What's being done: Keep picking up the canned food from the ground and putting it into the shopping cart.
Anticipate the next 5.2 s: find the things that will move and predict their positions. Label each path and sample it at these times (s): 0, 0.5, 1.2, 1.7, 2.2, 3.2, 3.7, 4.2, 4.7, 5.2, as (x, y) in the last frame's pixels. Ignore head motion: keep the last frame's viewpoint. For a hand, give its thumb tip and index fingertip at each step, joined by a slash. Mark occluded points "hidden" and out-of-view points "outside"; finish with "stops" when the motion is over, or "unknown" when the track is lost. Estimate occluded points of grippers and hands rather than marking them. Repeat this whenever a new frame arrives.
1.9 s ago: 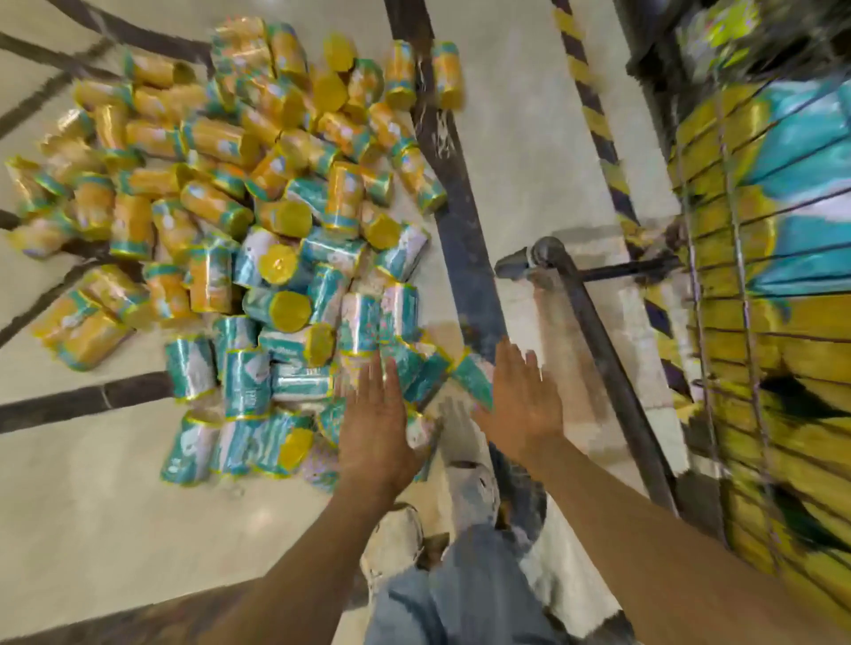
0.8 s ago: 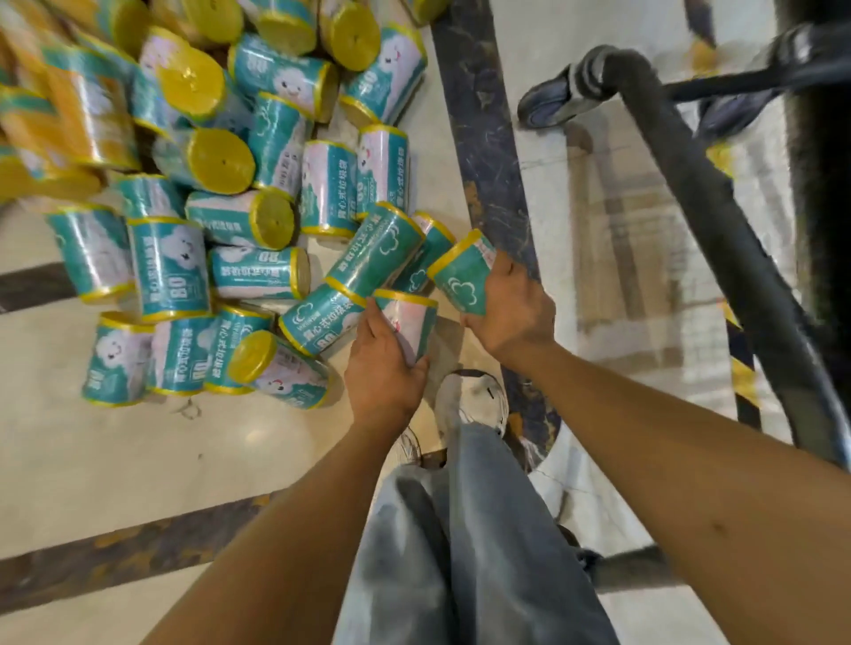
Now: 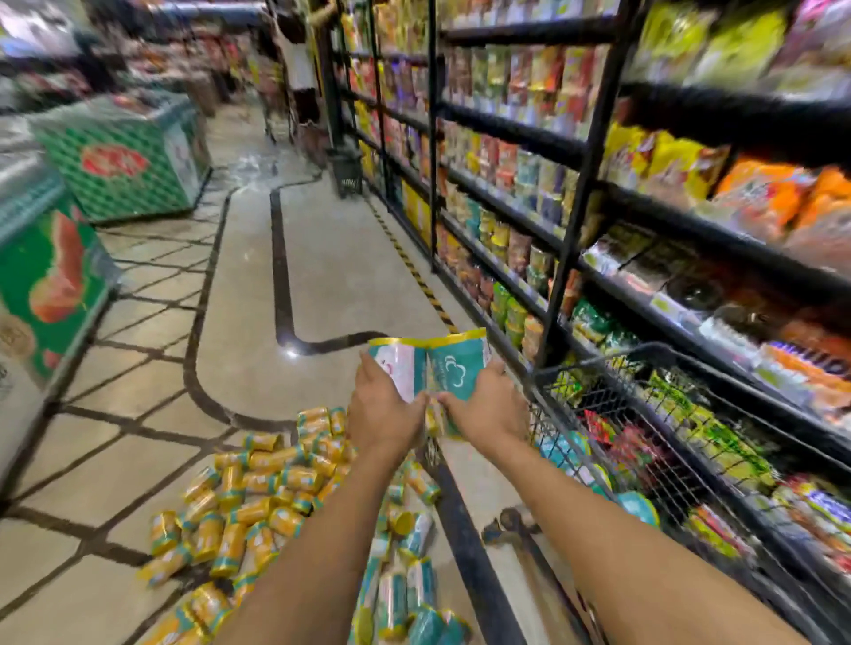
teal can with yellow lid: (398, 370) (593, 296) (642, 372) (582, 411) (582, 429) stops
teal can with yellow lid: (459, 368) (696, 319) (690, 413) (602, 443) (597, 456) (600, 466) stops
left hand: (426, 387)/(364, 350) (618, 312)/(559, 263) (653, 392)/(618, 338) (588, 425)/(573, 398) (581, 445)/(578, 412) (589, 393)/(575, 330) (374, 466)/(329, 406) (308, 636)/(253, 611) outside outside
right hand: (438, 390)/(487, 366) (666, 322)/(726, 328) (666, 404)/(710, 432) (584, 431)/(596, 460) (581, 446)/(594, 478) (618, 402)/(666, 366) (436, 430)/(454, 374) (374, 576)/(365, 520) outside/(395, 607) (429, 641)/(402, 618)

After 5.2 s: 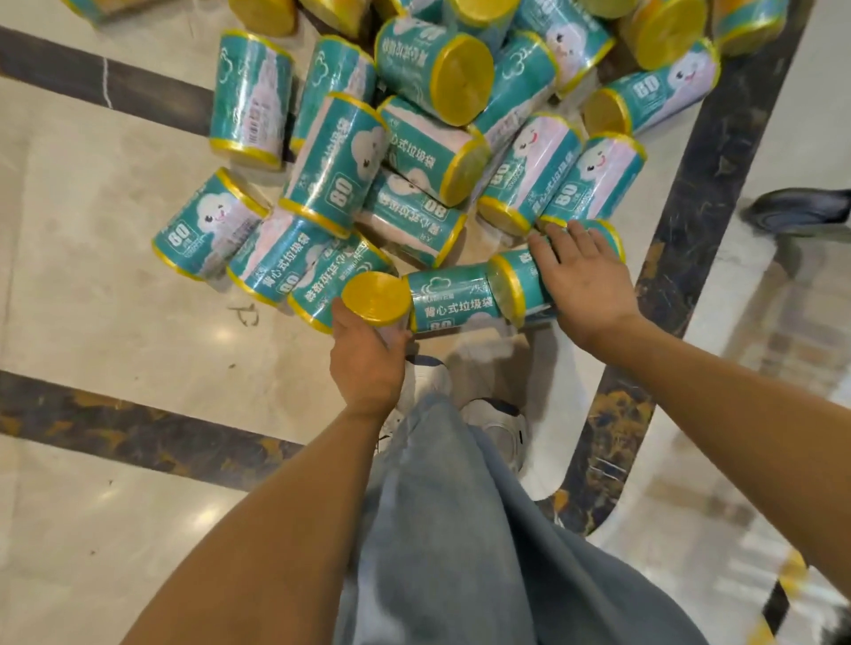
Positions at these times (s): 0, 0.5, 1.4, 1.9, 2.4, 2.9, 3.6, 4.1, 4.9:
teal can with yellow lid: (376, 311) (387, 268) hidden hidden hidden hidden hidden hidden hidden
teal can with yellow lid: (545, 274) (566, 268) hidden hidden hidden hidden hidden hidden hidden
left hand: (406, 325)/(345, 297) (424, 311)/(340, 223) unknown
right hand: (563, 290)/(541, 222) (579, 324)/(616, 217) unknown

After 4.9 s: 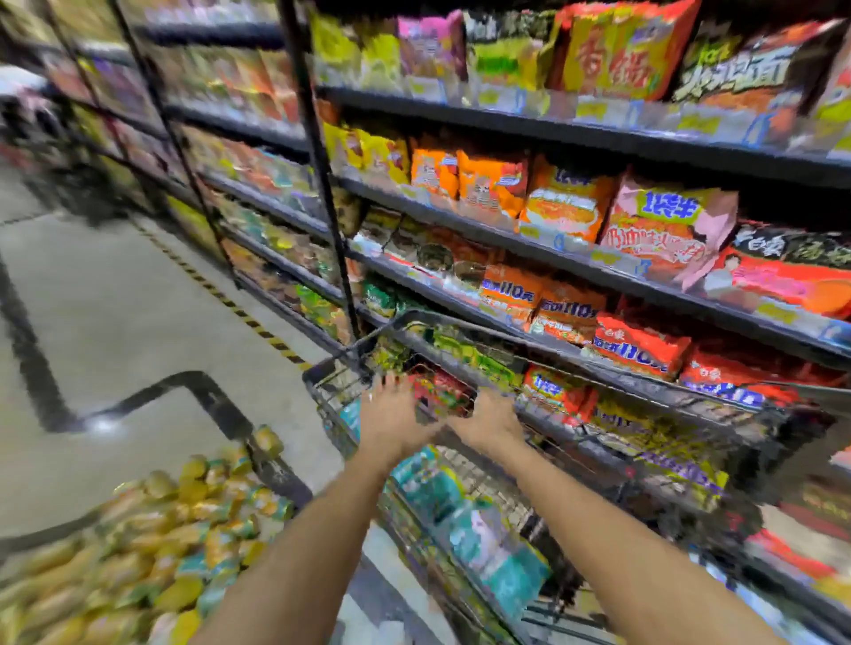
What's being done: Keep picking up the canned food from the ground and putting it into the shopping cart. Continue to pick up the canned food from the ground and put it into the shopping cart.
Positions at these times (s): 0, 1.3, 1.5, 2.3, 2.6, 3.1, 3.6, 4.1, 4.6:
teal can with yellow lid: hidden outside outside outside outside outside (73, 332) (375, 354) (423, 405)
teal can with yellow lid: hidden outside outside outside outside outside (172, 353) (420, 390) (445, 442)
left hand: (433, 420)/(389, 368) outside outside outside outside outside (127, 343)/(65, 300) (398, 367)/(372, 326) (438, 421)/(424, 383)
right hand: (432, 412)/(469, 394) outside outside outside outside outside/(2, 526) (164, 341)/(224, 325) (406, 369)/(444, 377) (440, 425)/(476, 458)

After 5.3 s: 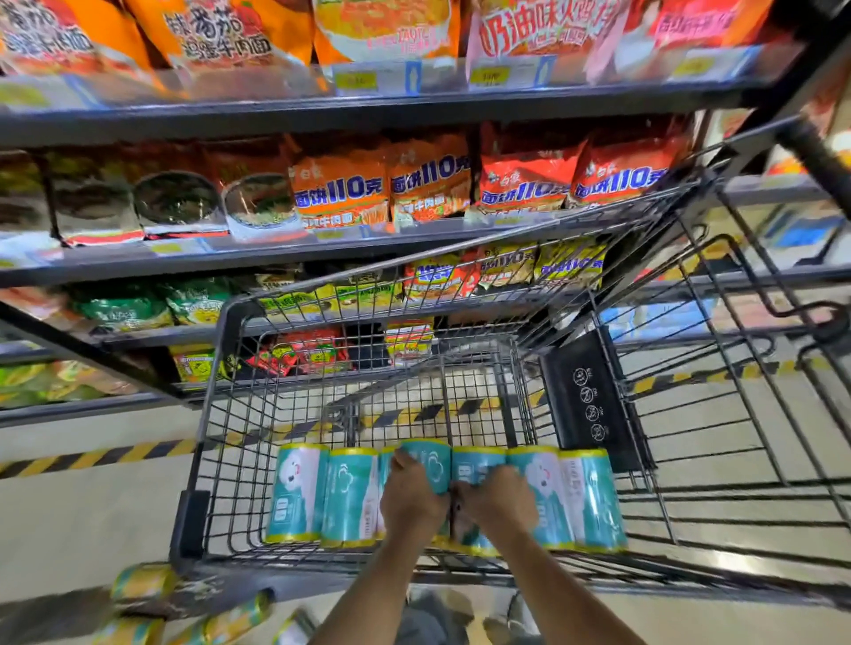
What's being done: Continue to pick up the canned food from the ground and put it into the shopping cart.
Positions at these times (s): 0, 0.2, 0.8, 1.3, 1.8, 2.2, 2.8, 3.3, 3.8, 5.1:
teal can with yellow lid: outside outside outside outside outside outside outside outside outside (209, 453)
teal can with yellow lid: (405, 636) (405, 636) (405, 636) (405, 636) (405, 636) (405, 636) (398, 631) outside outside (336, 430)
left hand: (454, 481)/(407, 448) (452, 494)/(406, 450) (377, 532)/(268, 491) outside outside outside outside outside outside (225, 425)/(219, 450)
right hand: (454, 478)/(486, 483) (466, 482)/(501, 463) (409, 490)/(378, 392) outside outside outside (406, 632)/outside outside outside (297, 402)/(363, 400)

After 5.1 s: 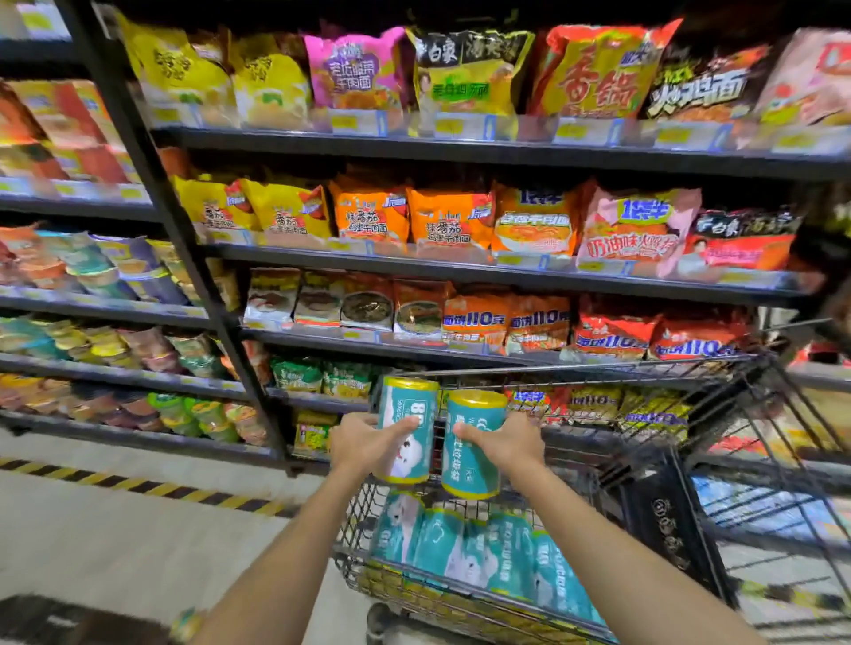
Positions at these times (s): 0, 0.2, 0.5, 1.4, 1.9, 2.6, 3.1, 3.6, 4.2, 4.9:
teal can with yellow lid: (407, 428) (410, 450) (416, 498) (413, 528) stops
teal can with yellow lid: (473, 443) (467, 471) (460, 517) (456, 538) stops
left hand: (424, 411)/(397, 440) (424, 436)/(392, 464) (426, 482)/(392, 499) (425, 498)/(392, 451) (283, 486)/(218, 426) outside outside outside outside outside
right hand: (452, 421)/(487, 436) (446, 449)/(480, 468) (439, 491)/(465, 511) (451, 489)/(486, 450) (317, 456)/(326, 381) outside outside outside outside outside

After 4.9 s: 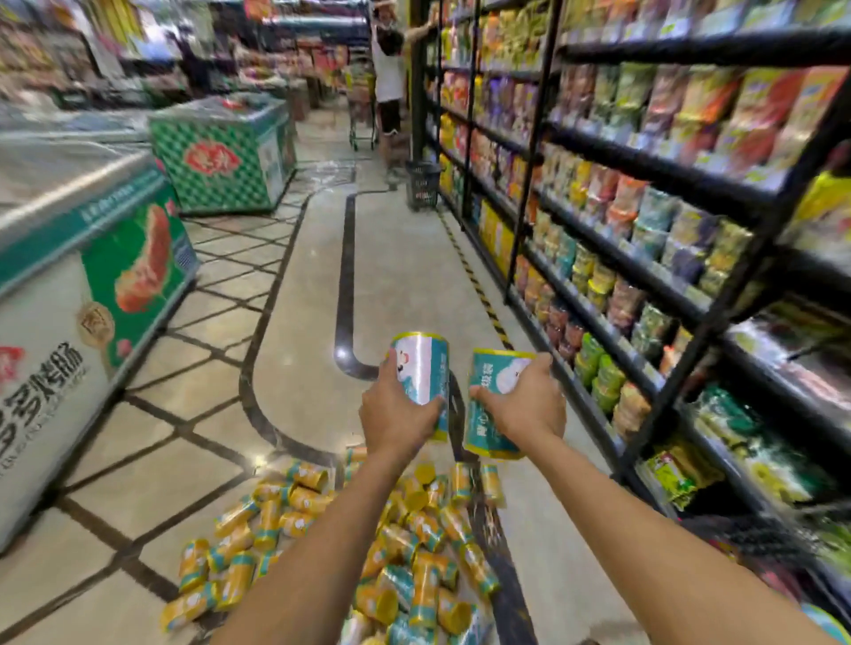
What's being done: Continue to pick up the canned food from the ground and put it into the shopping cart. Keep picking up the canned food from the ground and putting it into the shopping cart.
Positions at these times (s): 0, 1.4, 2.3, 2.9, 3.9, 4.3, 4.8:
teal can with yellow lid: (420, 383) (849, 522) (773, 556) (771, 582) stops
teal can with yellow lid: (499, 403) outside outside outside hidden hidden outside
left hand: (445, 394)/(398, 348) outside/(828, 479) (772, 596)/(773, 533) (844, 604)/outside outside outside outside
right hand: (470, 383)/(526, 369) outside outside outside unknown

